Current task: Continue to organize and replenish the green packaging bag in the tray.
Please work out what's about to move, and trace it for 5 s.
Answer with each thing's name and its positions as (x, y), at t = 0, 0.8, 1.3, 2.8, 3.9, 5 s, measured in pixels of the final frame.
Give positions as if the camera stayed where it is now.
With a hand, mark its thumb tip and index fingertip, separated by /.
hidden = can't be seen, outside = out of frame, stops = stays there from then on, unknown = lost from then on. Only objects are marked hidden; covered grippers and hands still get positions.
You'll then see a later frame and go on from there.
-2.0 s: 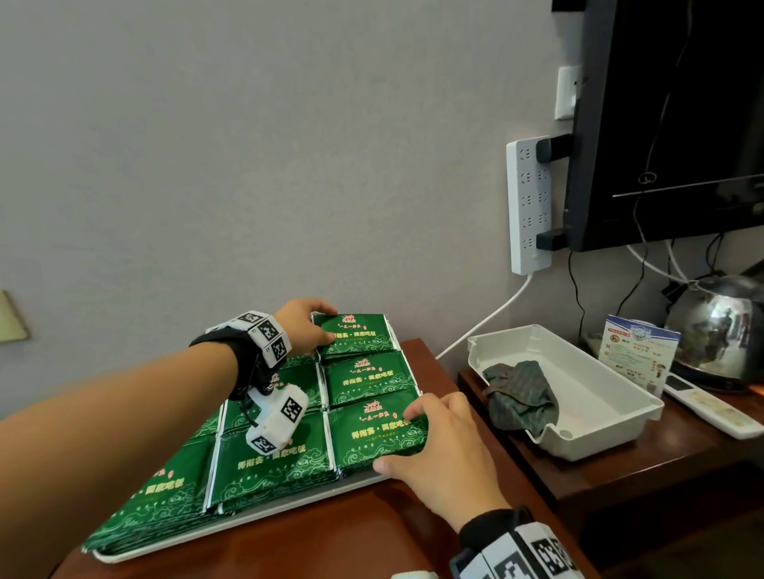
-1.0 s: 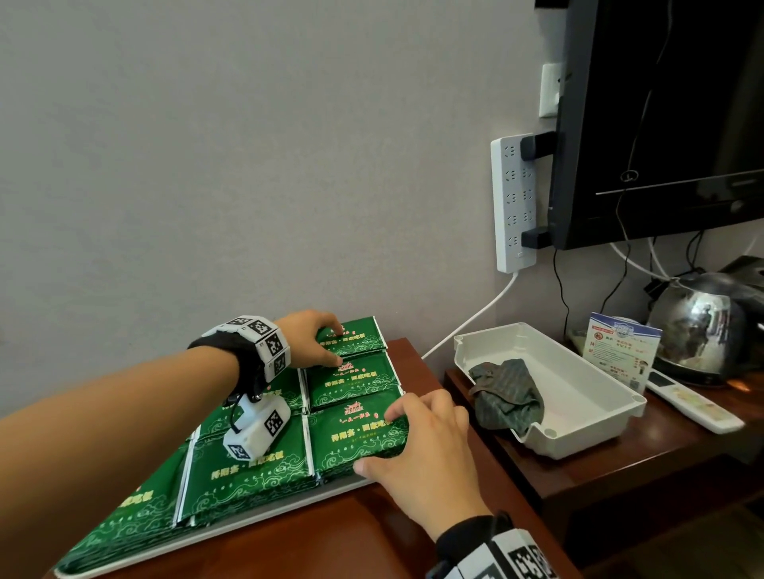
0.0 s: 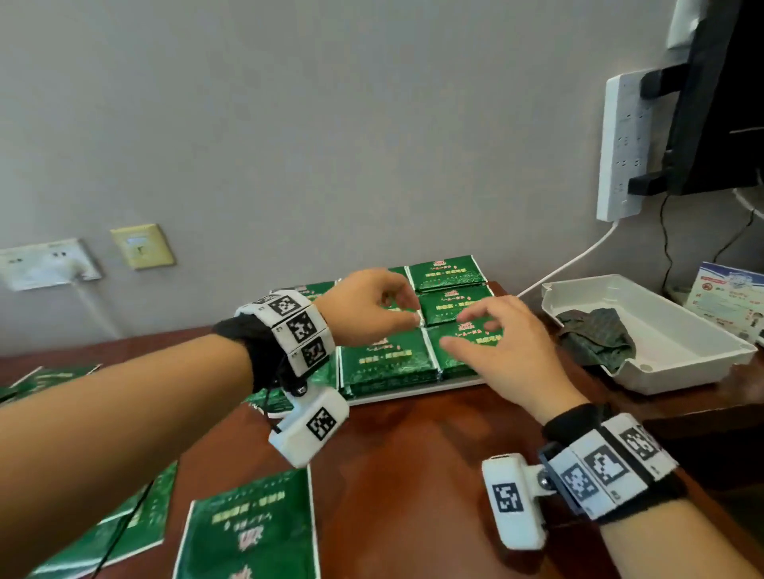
green packaging bag: (248, 537) (241, 576) (301, 452) (319, 539) (402, 347) (454, 305)
green packaging bag: hidden outside outside (207, 571) (288, 314) (384, 256)
left hand: (422, 319)/(418, 314) (197, 555)/(198, 510) outside (225, 560)/(257, 468) (261, 308)/(255, 276) (368, 263)/(351, 240)
right hand: (440, 343)/(457, 326) (265, 552)/(266, 493) (291, 405)/(326, 397) (309, 536)/(309, 448) (418, 336)/(421, 328) (482, 293)/(488, 285)

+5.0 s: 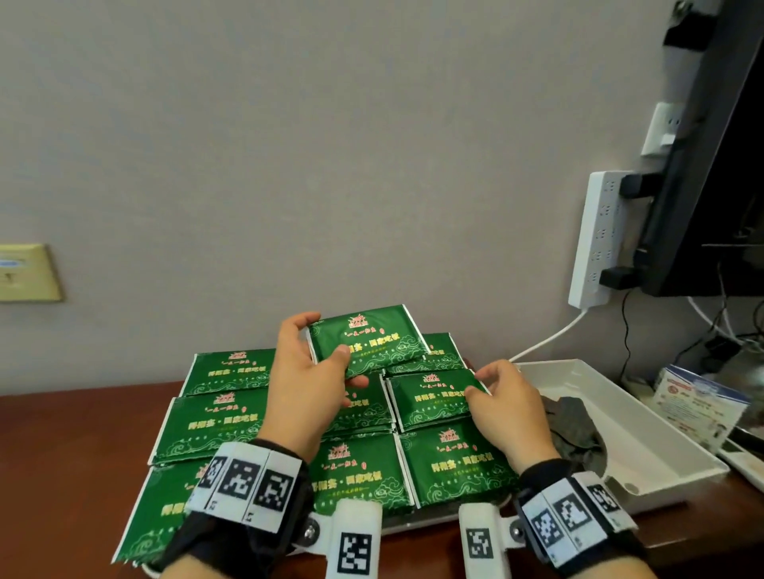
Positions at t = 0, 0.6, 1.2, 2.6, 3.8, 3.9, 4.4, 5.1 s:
green packaging bag: (434, 396) (430, 397) (413, 415) stops
green packaging bag: (365, 340) (371, 344) (297, 331) (241, 365) (224, 376) stops
left hand: (340, 342)/(322, 310) (344, 343)/(326, 310) (266, 331)/(254, 299) (228, 365)/(224, 338) unknown
right hand: (468, 386)/(475, 376) (416, 417)/(445, 385) (389, 378)/(406, 376) (391, 393)/(411, 399) outside outside outside outside

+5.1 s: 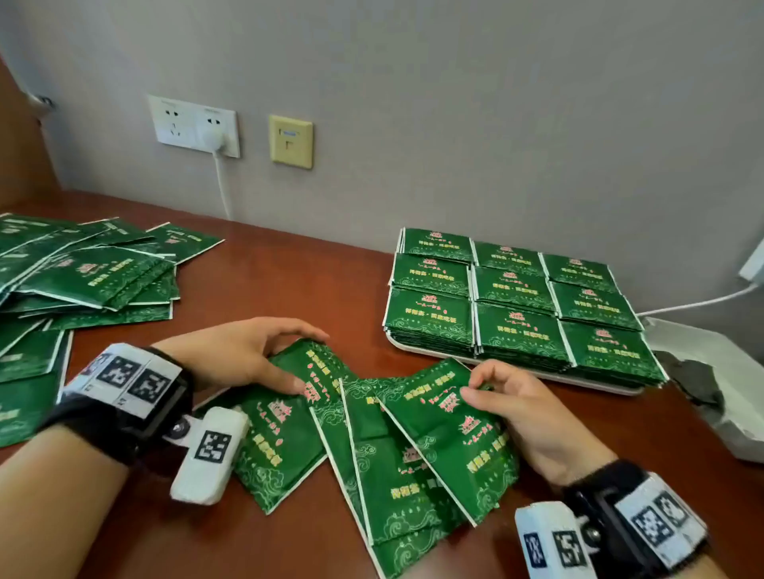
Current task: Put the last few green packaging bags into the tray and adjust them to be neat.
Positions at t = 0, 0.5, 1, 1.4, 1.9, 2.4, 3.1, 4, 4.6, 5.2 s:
green packaging bag: (284, 418) (299, 394) (297, 387) (296, 332) (348, 399) (361, 399) (354, 400) (427, 253) (434, 270) (438, 276)
green packaging bag: (454, 432) (454, 415) (464, 423) (493, 408) (467, 431) (470, 422) (473, 413) (554, 239) (522, 248) (526, 252)
left hand: (298, 398)/(330, 347) (269, 417)/(324, 346) (279, 386)/(308, 354) (276, 315)/(284, 301) (353, 385)/(341, 344) (341, 443)/(371, 368) (315, 430)/(364, 377) (405, 265)/(411, 244) (436, 285)/(423, 255) (448, 288)/(436, 255)
right hand: (449, 401)/(466, 393) (481, 432)/(476, 375) (483, 406)/(486, 384) (521, 362)/(511, 371) (478, 448)/(480, 397) (479, 427)/(485, 402) (488, 416)/(491, 394) (561, 249)/(565, 234) (523, 252)/(530, 243) (522, 265)/(535, 246)

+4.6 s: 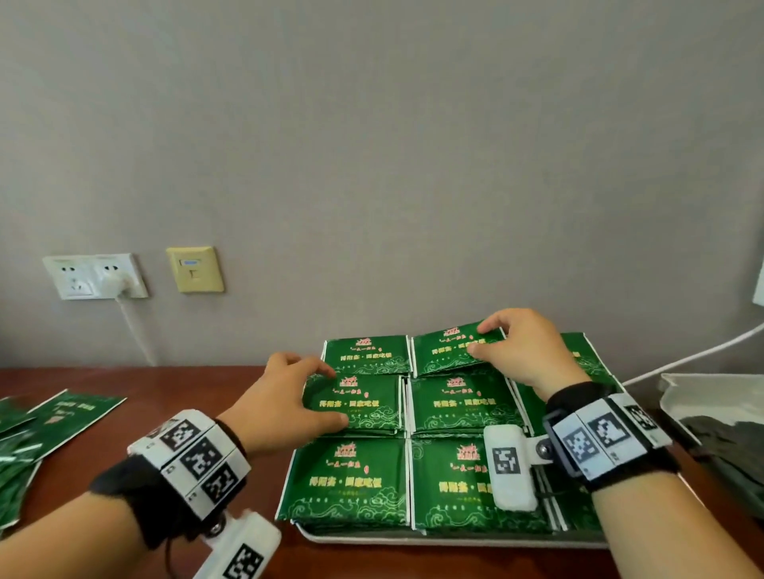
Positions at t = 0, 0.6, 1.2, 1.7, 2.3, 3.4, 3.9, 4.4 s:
green packaging bag: (352, 402) (359, 409) (363, 408) (365, 413) (355, 408) (351, 407) (356, 413) (359, 407)
left hand: (353, 427)/(338, 382) (369, 429)/(357, 376) (376, 433)/(358, 382) (389, 454)/(372, 393) (369, 535)/(378, 429) (312, 393)/(301, 387) (363, 455)/(335, 399) (367, 435)/(338, 401)
right hand: (466, 347)/(476, 331) (466, 368)/(481, 334) (453, 352)/(468, 328) (449, 365)/(464, 342) (448, 379)/(462, 353) (438, 398)/(450, 368) stops

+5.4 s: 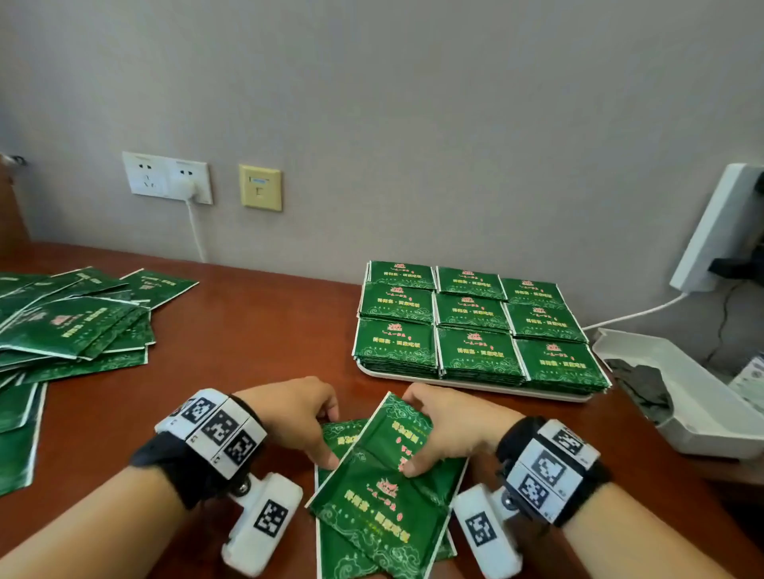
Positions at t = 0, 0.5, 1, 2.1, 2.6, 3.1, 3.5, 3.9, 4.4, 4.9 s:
green packaging bag: (392, 480) (425, 479) (500, 399) (433, 471) (486, 310) (568, 309) (553, 313) (552, 315) stops
green packaging bag: (346, 543) (358, 521) (297, 384) (344, 470) (368, 372) (517, 250) (534, 280) (530, 287) (538, 288) (538, 291)
left hand: (338, 465)/(340, 420) (382, 455)/(356, 426) (287, 358)/(321, 349) (351, 467)/(341, 434) (346, 367)/(371, 339) (511, 246)/(512, 225) (534, 278)/(528, 261) (528, 281)/(527, 257) (541, 303)/(543, 281) (536, 296)/(543, 285)
right hand: (404, 474)/(398, 404) (443, 403)/(448, 423) (502, 388)/(491, 350) (438, 487)/(447, 456) (517, 303)/(516, 295) (588, 313)/(587, 308) (574, 320)/(574, 316) (571, 319)/(589, 314) (550, 337)/(575, 320) (547, 332)/(569, 318)

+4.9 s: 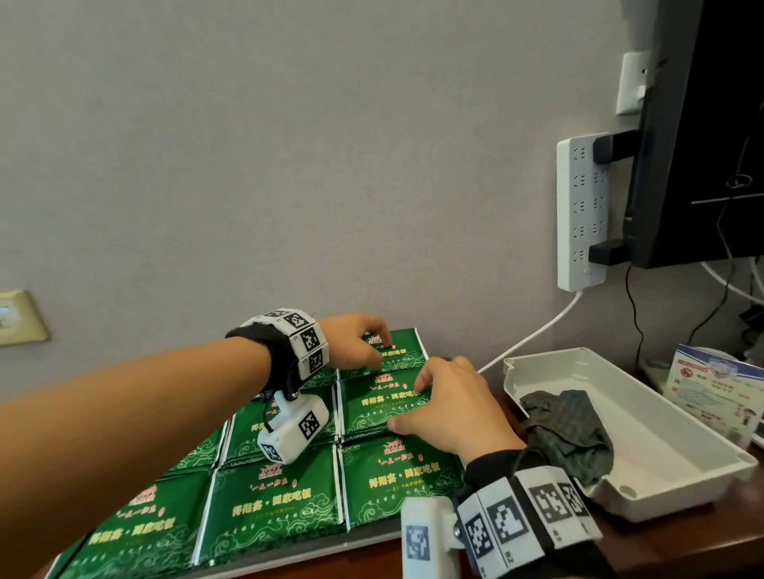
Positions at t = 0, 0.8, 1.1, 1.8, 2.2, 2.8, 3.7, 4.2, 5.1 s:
green packaging bag: (384, 400) (354, 419) stops
left hand: (380, 362)/(392, 342) (313, 381)/(313, 376) (96, 533)/(100, 508) outside unknown
right hand: (383, 423)/(414, 389) (294, 401)/(308, 378) outside/(97, 523) outside outside outside outside outside outside

